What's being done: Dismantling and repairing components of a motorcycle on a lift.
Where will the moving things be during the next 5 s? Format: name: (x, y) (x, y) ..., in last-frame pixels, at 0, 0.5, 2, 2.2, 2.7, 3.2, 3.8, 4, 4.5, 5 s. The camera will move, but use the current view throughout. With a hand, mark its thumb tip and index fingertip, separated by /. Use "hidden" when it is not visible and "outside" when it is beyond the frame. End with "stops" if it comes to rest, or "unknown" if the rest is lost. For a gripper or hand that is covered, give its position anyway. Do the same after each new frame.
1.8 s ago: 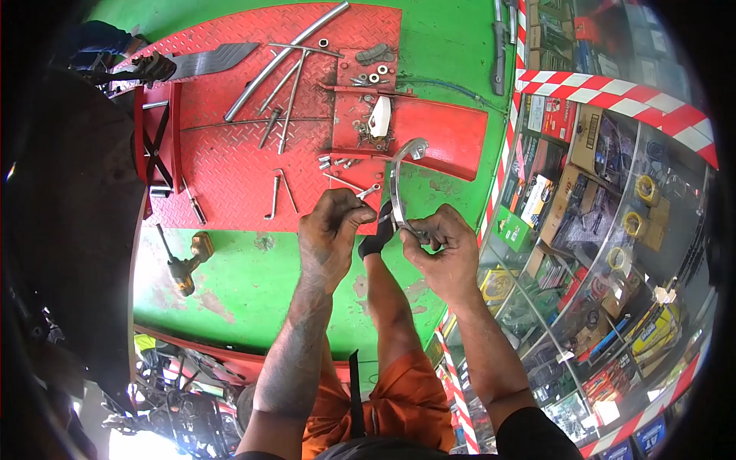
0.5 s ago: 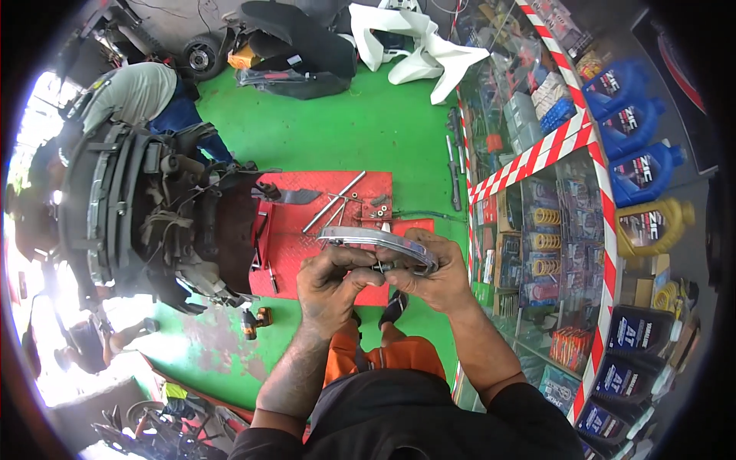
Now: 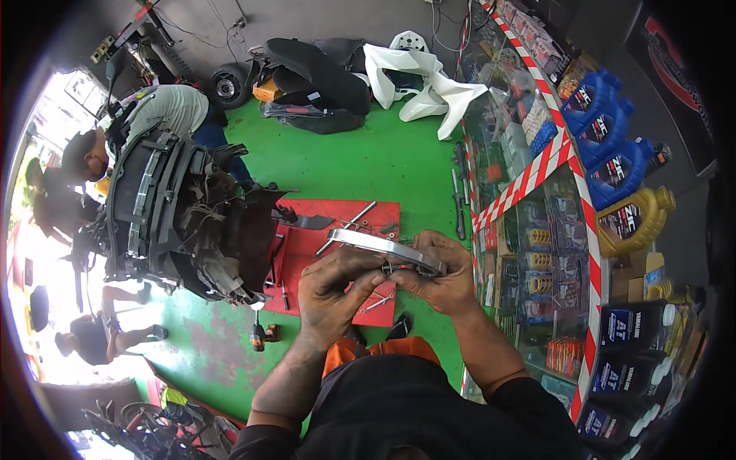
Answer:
curved chrome bracket: (386, 246) (387, 260) (375, 272) (377, 277) (375, 289) (370, 290) (401, 290) (402, 287) (401, 293) (386, 308)
left hand: (383, 278)/(379, 264) (383, 272)/(385, 259) (359, 245)/(360, 234) (363, 252)/(364, 237) (363, 261)/(363, 255) (331, 264)/(330, 260) (361, 275)/(356, 264) (367, 282)/(362, 270) (367, 288)/(363, 275) (365, 295)/(362, 289)
right hand: (391, 282)/(394, 257) (399, 285)/(396, 253) (424, 291)/(413, 281) (430, 297)/(421, 289) (427, 303)/(421, 297) (451, 258)/(443, 246) (440, 270)/(444, 259) (434, 270)/(436, 261) (434, 272)/(433, 262) (410, 296)/(411, 289)

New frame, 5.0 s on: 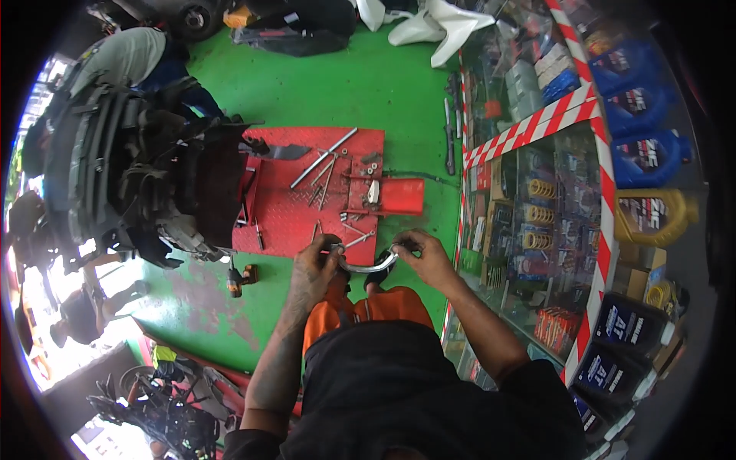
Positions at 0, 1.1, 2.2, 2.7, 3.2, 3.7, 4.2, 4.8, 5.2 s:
curved chrome bracket: (367, 269) (378, 211) (375, 213) (375, 210) stops
left hand: (341, 251)/(338, 244) (366, 211)/(364, 209) (364, 212)/(364, 209) (363, 213)/(364, 210) (364, 218)/(365, 221) (330, 167)/(332, 172) (318, 305)/(317, 299) (209, 338)/(203, 334) (142, 327)/(139, 325)
right hand: (395, 250)/(396, 242) (389, 202)/(390, 196) (378, 209)/(374, 206) (375, 211)/(378, 207) (368, 230)/(373, 213) (443, 304)/(448, 300) (430, 257)/(434, 255) (381, 265)/(388, 263) (304, 280)/(311, 269)

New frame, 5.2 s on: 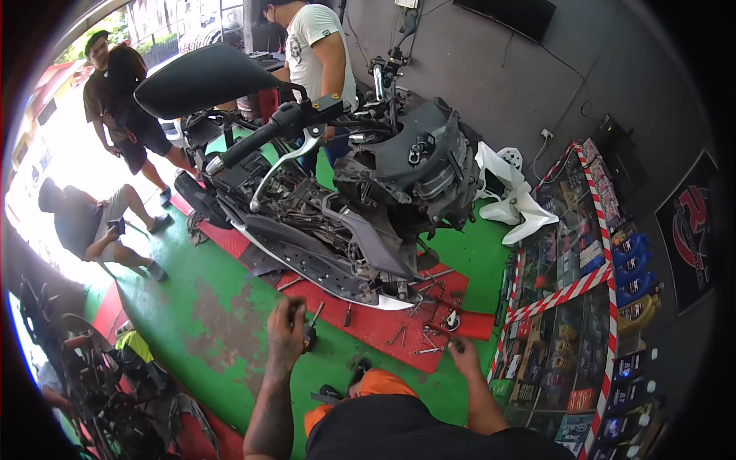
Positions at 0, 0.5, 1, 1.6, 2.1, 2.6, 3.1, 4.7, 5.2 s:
keys with silver carabiner: (421, 149) (421, 149) (421, 149) (421, 149) (421, 149) (437, 159) (488, 114) (308, 292) (308, 292)
black-handled screwdriver: (348, 315) (348, 315) (348, 315) (348, 315) (348, 315) (348, 315) (348, 315) (348, 315) (341, 293)
left hand: (307, 308)/(302, 304) (353, 201)/(361, 171) (319, 196)/(328, 170) (316, 180)/(317, 159) (339, 185)/(337, 158) (344, 201)/(344, 167) (288, 257)/(293, 247) (297, 293)/(296, 294) (342, 317)/(337, 310)
right hand: (451, 345)/(454, 340) (399, 216)/(392, 169) (416, 217)/(397, 172) (385, 263)/(401, 251) (408, 203)/(423, 170) (424, 150)/(425, 139) (483, 102)/(476, 99) outside outside

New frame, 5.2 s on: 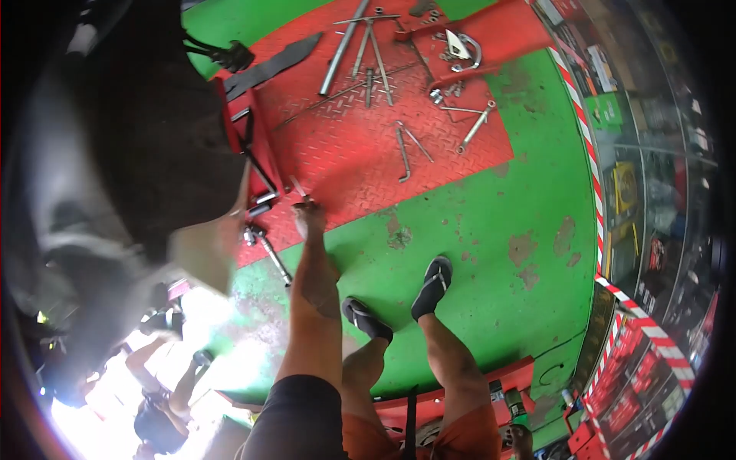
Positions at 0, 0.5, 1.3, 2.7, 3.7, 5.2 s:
black-handled screwdriver: (302, 194) outside hidden hidden hidden hidden
left hand: (340, 210)/(327, 209) (386, 433)/(368, 402) unknown
right hand: (518, 436)/(515, 437) (522, 344)/(519, 340) unknown

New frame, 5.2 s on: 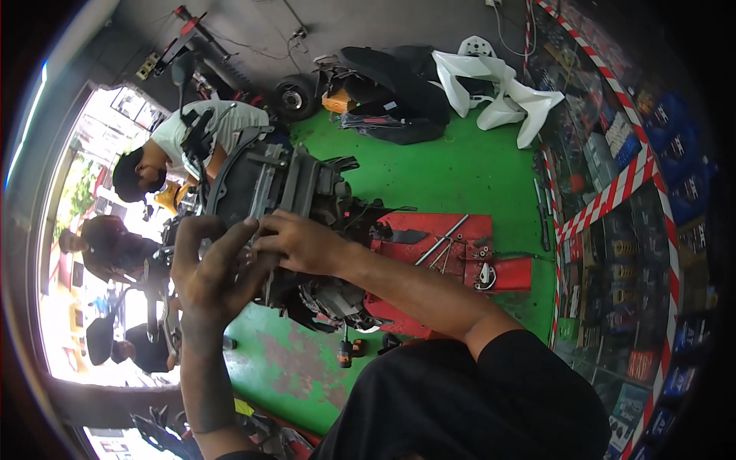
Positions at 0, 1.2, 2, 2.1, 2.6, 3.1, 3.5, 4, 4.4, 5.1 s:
black-handled screwdriver: hidden hidden hidden hidden (141, 211) (243, 113) (301, 76) (289, 117) (291, 105) (294, 87)
left hand: (264, 257)/(253, 211) (264, 254)/(271, 208) (266, 262)/(261, 203) (261, 255)/(258, 200) (141, 207)/(154, 177) (324, 69)/(324, 92) (319, 66)/(325, 86) (316, 66)/(311, 91) (307, 58)/(307, 60) (314, 77)/(293, 66)
right hand: (269, 265)/(256, 250) (276, 261)/(256, 245) (278, 257)/(258, 246) (276, 257)/(258, 246) (278, 251)/(264, 245) (282, 251)/(269, 241) (319, 145)/(311, 147) (288, 161)/(287, 155) (348, 130)/(335, 117) (288, 146)/(292, 138)

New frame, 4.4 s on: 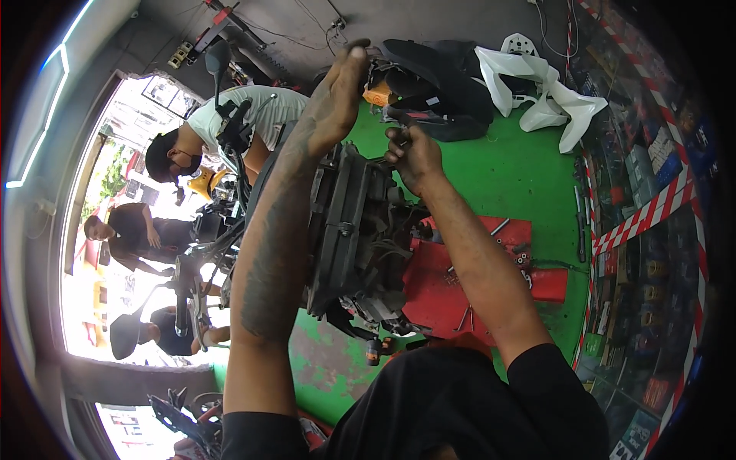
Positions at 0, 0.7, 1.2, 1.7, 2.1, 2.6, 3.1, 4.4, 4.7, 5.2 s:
black-handled screwdriver: (344, 102) (346, 81) (349, 110) (344, 113) hidden hidden hidden hidden hidden hidden
dark grey front cowl cover: (260, 184) (260, 184) (260, 184) (260, 184) (260, 184) (260, 184) (260, 184) (244, 227) (242, 236) (240, 221)
left hand: (364, 50)/(361, 53) (369, 72)/(345, 59) (370, 79)/(373, 57) (375, 84)/(373, 46) (392, 81)/(382, 55) (403, 57)/(393, 49) (329, 51)/(305, 25) (267, 289)/(248, 280) (262, 285)/(247, 280) (259, 283)/(242, 279)
right hand: (401, 130)/(388, 115) (338, 145)/(341, 136) (342, 141)/(339, 136) (339, 139)/(341, 133) (360, 153)/(363, 138) (384, 133)/(380, 115) (368, 139)/(367, 126) (344, 185)/(313, 160) (344, 192)/(311, 182) (309, 130)/(316, 113)

